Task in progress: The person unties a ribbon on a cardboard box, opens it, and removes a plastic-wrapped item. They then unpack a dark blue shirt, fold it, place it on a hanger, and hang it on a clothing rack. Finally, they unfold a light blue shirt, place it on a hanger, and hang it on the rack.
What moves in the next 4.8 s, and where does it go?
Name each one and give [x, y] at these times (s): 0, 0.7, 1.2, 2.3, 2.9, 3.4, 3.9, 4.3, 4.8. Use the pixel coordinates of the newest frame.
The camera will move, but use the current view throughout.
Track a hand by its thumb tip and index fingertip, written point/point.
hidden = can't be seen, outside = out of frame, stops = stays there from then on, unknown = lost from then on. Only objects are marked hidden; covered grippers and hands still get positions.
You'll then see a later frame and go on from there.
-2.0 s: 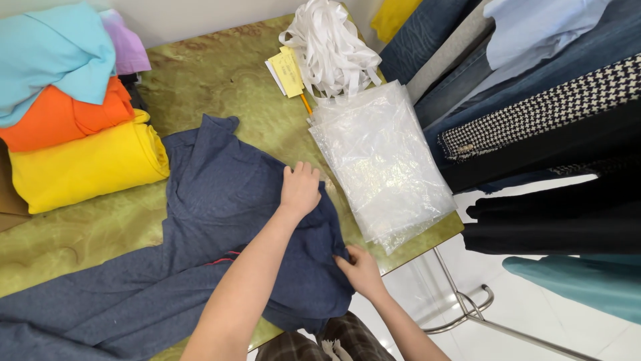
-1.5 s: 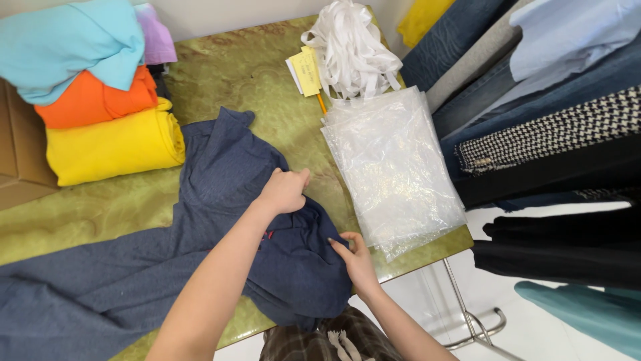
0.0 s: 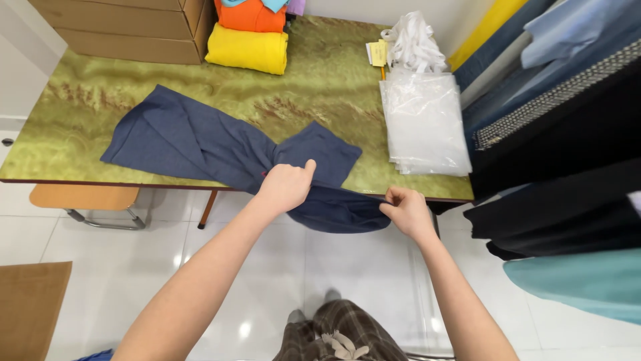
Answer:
dark blue T-shirt: [265, 170] [310, 239] [469, 348] outside outside [615, 329] [599, 311] [600, 317] [532, 296]
left hand: [306, 182]/[308, 171] [355, 242]/[350, 252] [432, 286]/[429, 280] [614, 278]/[621, 287] outside [630, 280]/[633, 288] [609, 266]/[612, 270] [611, 271]/[611, 274] [579, 245]/[574, 243]
right hand: [385, 206]/[390, 208] [454, 273]/[459, 278] [555, 340]/[561, 351] outside outside outside outside unknown

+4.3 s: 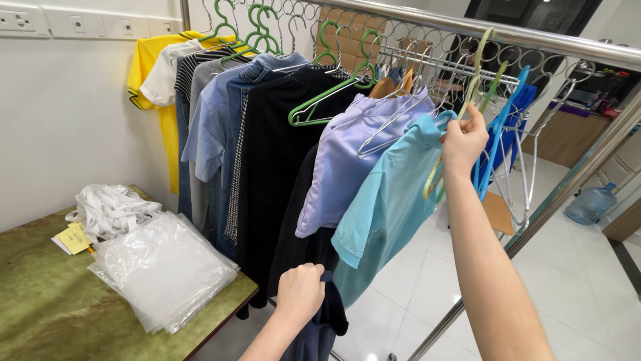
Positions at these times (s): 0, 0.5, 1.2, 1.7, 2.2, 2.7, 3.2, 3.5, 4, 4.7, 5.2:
dark blue T-shirt: [322, 326] [284, 359] outside outside outside outside outside outside outside outside outside
pale yellow-green plastic hanger: [459, 125] [407, 286] outside outside outside outside outside outside outside outside [218, 354]
left hand: [312, 283]/[311, 287] [284, 288]/[280, 290] [156, 342]/[157, 344] outside outside outside outside outside outside outside [205, 360]/outside
right hand: [455, 124]/[469, 104] [399, 297]/[410, 262] outside outside outside outside outside outside/[211, 360] outside [286, 320]/[289, 334] outside

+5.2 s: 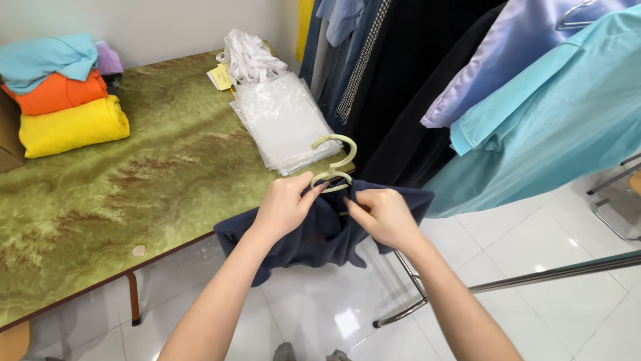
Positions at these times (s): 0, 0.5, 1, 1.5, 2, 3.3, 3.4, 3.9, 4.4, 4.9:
dark blue T-shirt: [320, 231] [336, 242] [353, 246] [338, 249] [365, 230] [600, 142] [598, 140] [590, 162] [544, 202] hidden
pale yellow-green plastic hanger: [333, 189] [349, 195] [395, 187] [347, 179] [375, 199] outside outside outside hidden hidden
left hand: [323, 187]/[308, 194] [336, 192]/[318, 196] [300, 173]/[288, 160] [352, 207]/[347, 211] [355, 216]/[345, 218] outside outside outside [538, 151]/[544, 112] [191, 263]/[187, 256]
right hand: [350, 203]/[362, 216] [377, 210]/[378, 219] [415, 214]/[410, 227] [339, 238]/[338, 226] [583, 159]/[573, 159] outside outside outside [588, 119]/[622, 95] [245, 230]/[240, 208]

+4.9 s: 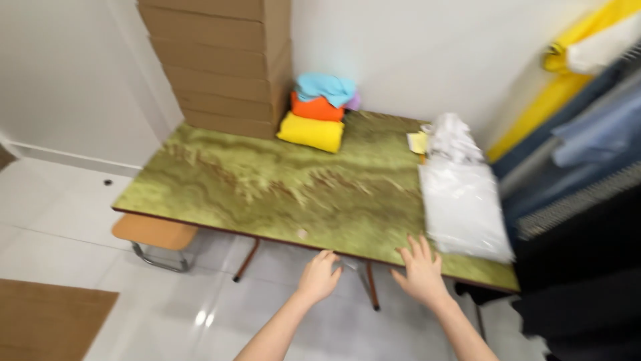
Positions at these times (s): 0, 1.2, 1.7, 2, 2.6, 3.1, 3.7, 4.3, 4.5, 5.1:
light blue polo shirt: [324, 88] [324, 88] [321, 88] [321, 90] [318, 172] [326, 184] [277, 163] [284, 180] [292, 182] [274, 174]
left hand: [340, 267]/[338, 260] [296, 129]/[297, 128] [293, 130]/[296, 129] [283, 132]/[286, 131] [297, 167]/[295, 164] [305, 190]/[303, 177] [235, 154]/[235, 157] [266, 179]/[266, 170] [255, 178]/[255, 171] [222, 171]/[221, 164]
right hand: [392, 271]/[398, 251] [316, 94]/[317, 69] [322, 88]/[323, 76] [326, 91]/[323, 75] [331, 177]/[332, 158] [337, 200]/[342, 208] [243, 180]/[243, 177] [317, 189]/[328, 169] [363, 190]/[375, 180] [346, 167]/[358, 170]

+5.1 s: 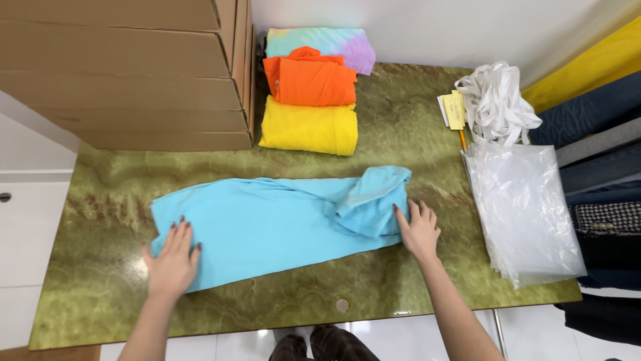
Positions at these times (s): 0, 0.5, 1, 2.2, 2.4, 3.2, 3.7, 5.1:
light blue polo shirt: [282, 226] [275, 224] [272, 237] [301, 230] [299, 234] [300, 232] [322, 245] [322, 226]
left hand: [200, 245]/[191, 226] [296, 220]/[288, 198] [290, 242]/[284, 218] [321, 215]/[314, 196] [343, 200]/[335, 184] [327, 266]/[324, 226] [318, 298]/[321, 288] [434, 222]/[444, 213]
right hand: [396, 208]/[407, 199] [374, 211]/[362, 178] [389, 199]/[385, 200] [456, 216]/[464, 202] [396, 212]/[396, 205] [398, 216]/[395, 213] [477, 291]/[471, 289] [451, 284]/[461, 289]

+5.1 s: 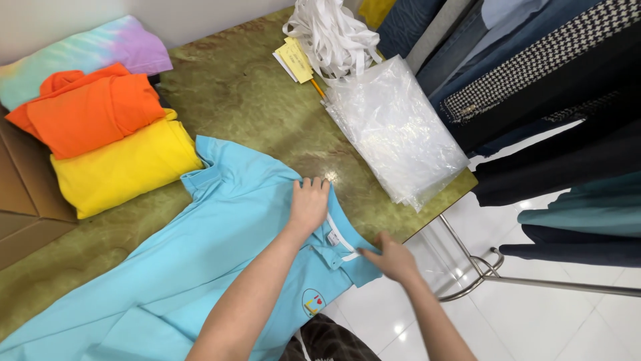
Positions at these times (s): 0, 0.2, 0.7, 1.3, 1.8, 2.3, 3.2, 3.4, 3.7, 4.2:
light blue polo shirt: [205, 271] [210, 271] [203, 307] outside outside outside outside outside outside outside
left hand: [322, 196]/[325, 183] [320, 188]/[323, 187] [289, 209]/[290, 215] [266, 343]/[272, 352] outside outside outside outside outside outside
right hand: [360, 250]/[374, 245] [358, 253]/[370, 253] [364, 258]/[367, 252] [383, 316]/[376, 304] outside outside outside outside outside outside

